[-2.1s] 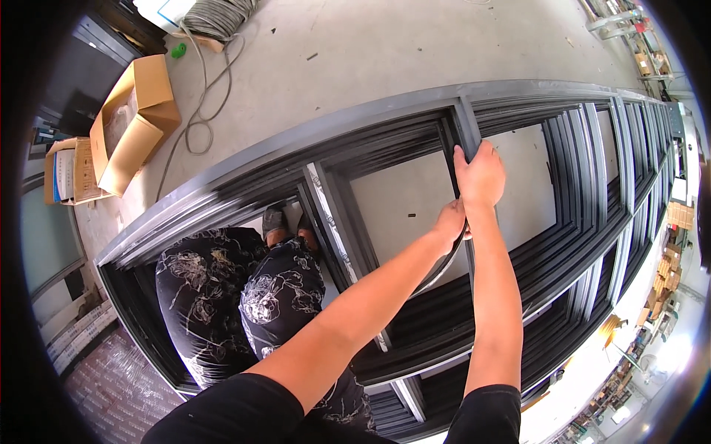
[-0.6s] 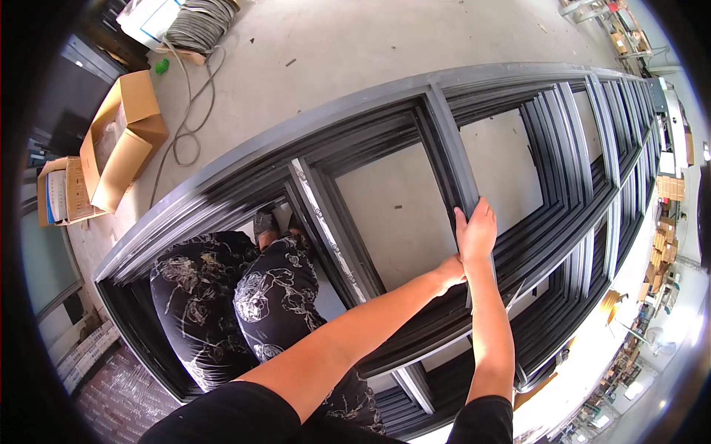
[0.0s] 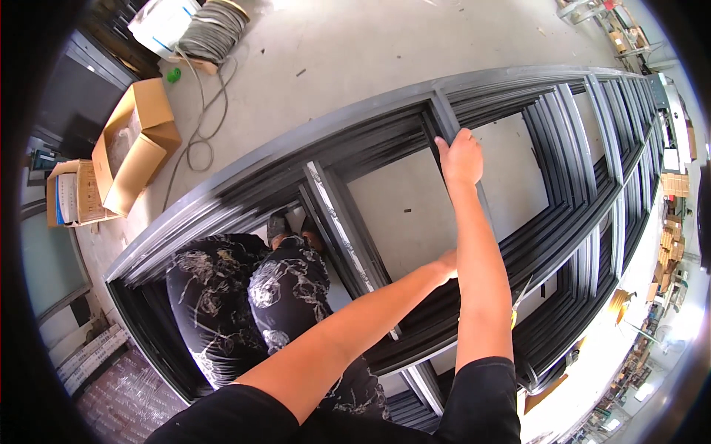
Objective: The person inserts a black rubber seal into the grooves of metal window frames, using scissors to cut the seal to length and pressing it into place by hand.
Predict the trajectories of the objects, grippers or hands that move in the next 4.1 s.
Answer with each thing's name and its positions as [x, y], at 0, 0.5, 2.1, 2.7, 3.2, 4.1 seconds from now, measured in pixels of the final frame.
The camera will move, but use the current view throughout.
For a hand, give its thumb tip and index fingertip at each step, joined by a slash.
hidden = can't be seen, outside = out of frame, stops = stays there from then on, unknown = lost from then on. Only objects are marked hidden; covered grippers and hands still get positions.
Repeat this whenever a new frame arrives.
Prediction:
black rubber seal strip: [447, 189] [464, 225] [456, 261] [459, 266] [462, 267] [444, 242]
left hand: [487, 258]/[483, 260] [312, 217]/[315, 198] [464, 257]/[495, 239] [476, 269]/[494, 257] [476, 273]/[492, 257] [480, 275]/[489, 262]
right hand: [440, 142]/[461, 140] [480, 266]/[500, 252] [464, 288]/[452, 281] [480, 285]/[470, 282] [482, 286]/[471, 287] [478, 294]/[471, 290]

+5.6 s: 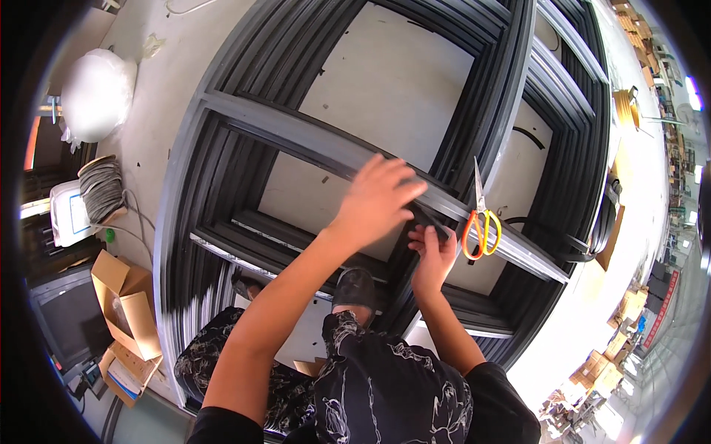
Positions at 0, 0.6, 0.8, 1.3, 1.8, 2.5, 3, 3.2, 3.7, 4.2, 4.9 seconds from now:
scissors with orange and yellow handles: [481, 218] [483, 213] [479, 217] [408, 262] [355, 286] [382, 268] [362, 273] [357, 264] [336, 264] [351, 282] [357, 273]
black rubber seal strip: [422, 212] [352, 191] [348, 181] [321, 170] [354, 205] [353, 192] [346, 200] [348, 190] [345, 195] [335, 191] [280, 175]
left hand: [405, 209]/[420, 183] [403, 232]/[389, 225] [377, 200]/[369, 206] [301, 183]/[321, 190] [292, 271]/[306, 262] [339, 268]/[339, 264] [320, 254]/[320, 258] [328, 256]/[333, 259] [330, 263]/[344, 270] [307, 260]/[313, 252] [333, 231]/[323, 216]
right hand: [432, 227]/[433, 225] [483, 234]/[505, 211] [472, 231]/[491, 207] [404, 286]/[394, 262] [348, 296]/[346, 284] [380, 286]/[385, 274] [359, 283]/[361, 262] [355, 283]/[358, 262] [350, 294]/[354, 272] [346, 290]/[353, 269] [345, 277]/[344, 253]

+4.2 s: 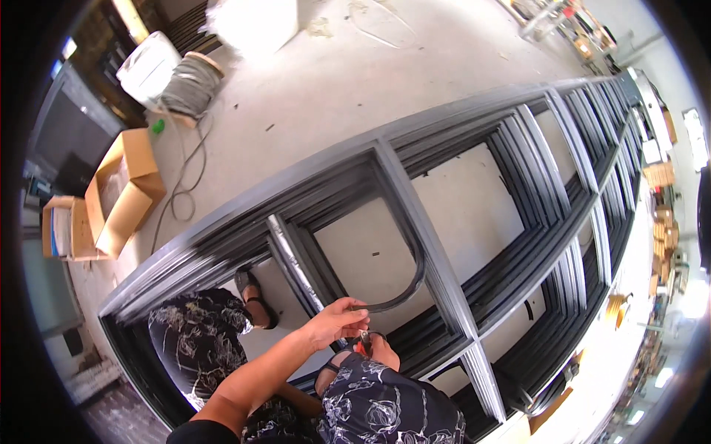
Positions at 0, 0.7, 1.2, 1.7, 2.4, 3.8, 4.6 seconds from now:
scissors with orange and yellow handles: [363, 344] [370, 341] [374, 338] [398, 355] [394, 348] [403, 346] [407, 340]
black rubber seal strip: [417, 280] [401, 247] [406, 277] [416, 278] [419, 280] [419, 285] [421, 280]
left hand: [364, 311]/[365, 307] [402, 305]/[402, 291] [360, 303]/[365, 298] [360, 321]/[360, 312] [373, 334]/[362, 326] [376, 333]/[373, 334] [376, 332]/[373, 333]
right hand: [358, 348]/[371, 336] [359, 338]/[369, 320] [364, 351]/[375, 336] [395, 367]/[393, 361] [387, 352]/[390, 357] [398, 350]/[397, 354] [402, 342]/[400, 348]

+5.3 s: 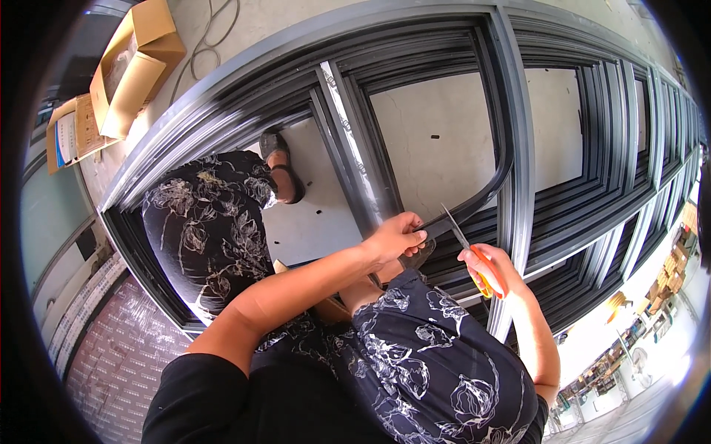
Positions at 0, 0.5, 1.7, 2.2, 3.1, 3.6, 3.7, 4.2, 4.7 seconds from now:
scissors with orange and yellow handles: [471, 251] [471, 256] [542, 269] [473, 296] [495, 268] [492, 267] [497, 271] [502, 280] [529, 258]
black rubber seal strip: [497, 181] [496, 184] [506, 177] [510, 178] [504, 175] [504, 174] [504, 173] [501, 198] [500, 197]
left hand: [426, 233]/[422, 233] [425, 233]/[422, 234] [509, 241]/[522, 234] [525, 239]/[535, 230] [517, 240]/[529, 232] [513, 239]/[524, 233] [512, 239]/[524, 234] [488, 193]/[486, 182] [504, 196]/[494, 187]
right hand: [466, 252]/[467, 264] [461, 260]/[467, 272] [528, 278]/[543, 262] [466, 290]/[468, 287] [496, 261]/[487, 260] [493, 260]/[483, 263] [500, 265]/[489, 264] [497, 266]/[506, 270] [523, 259]/[541, 258]

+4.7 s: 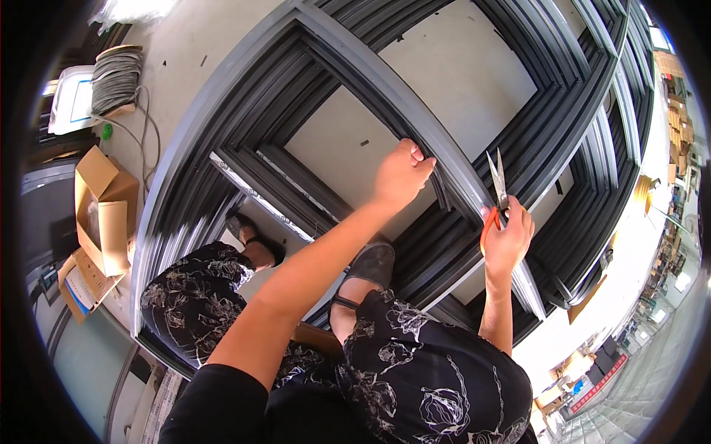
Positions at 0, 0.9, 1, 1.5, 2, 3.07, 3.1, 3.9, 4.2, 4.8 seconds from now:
scissors with orange and yellow handles: [500, 206] [498, 223] stops
black rubber seal strip: [428, 166] [429, 164] [429, 165] [404, 132] [396, 121] [431, 173] stops
left hand: [432, 162]/[420, 160] [429, 162]/[423, 158] [429, 160]/[424, 157] [400, 141]/[404, 136] [394, 144]/[403, 135] [431, 151]/[449, 132] [431, 154]/[449, 134] [434, 167]/[447, 136] [431, 170]/[451, 140] [219, 217]/[212, 202]
right hand: [492, 211]/[510, 199] [445, 182]/[466, 152] [447, 179]/[465, 150] [420, 144]/[444, 121] [411, 129]/[434, 114] [442, 171]/[462, 148] [443, 173]/[462, 150] [517, 273]/[519, 270] [534, 259]/[531, 263] [528, 244]/[523, 249]

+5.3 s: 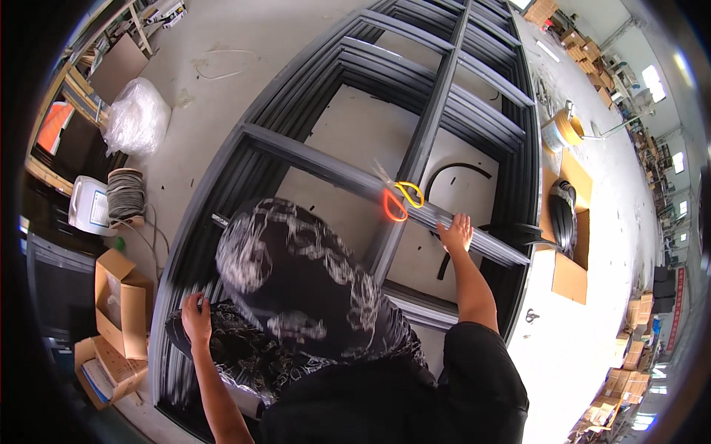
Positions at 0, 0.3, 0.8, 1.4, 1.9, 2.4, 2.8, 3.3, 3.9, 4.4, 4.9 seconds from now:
long black rubber seal strip: [513, 233] [513, 233] [513, 233] [509, 228] [502, 228] [500, 225] [484, 232] [473, 185] [413, 276] [393, 217] [427, 222]
left hand: [204, 302]/[200, 296] [204, 299]/[201, 296] [200, 277]/[198, 275] [224, 251]/[222, 246] [213, 249]/[216, 250] [254, 215]/[256, 213] [422, 235]/[424, 240] [402, 240]/[405, 243] [446, 227]/[450, 236] [362, 160]/[363, 167] [364, 190]/[368, 194]
right hand: [438, 225]/[459, 214] [432, 225]/[458, 209] [473, 227]/[474, 229] [501, 243]/[505, 245] [494, 238]/[502, 243] [504, 231]/[516, 241] [491, 286]/[498, 293] [498, 179]/[481, 181] [466, 309]/[433, 304] [449, 269]/[454, 279] [502, 262]/[505, 273]

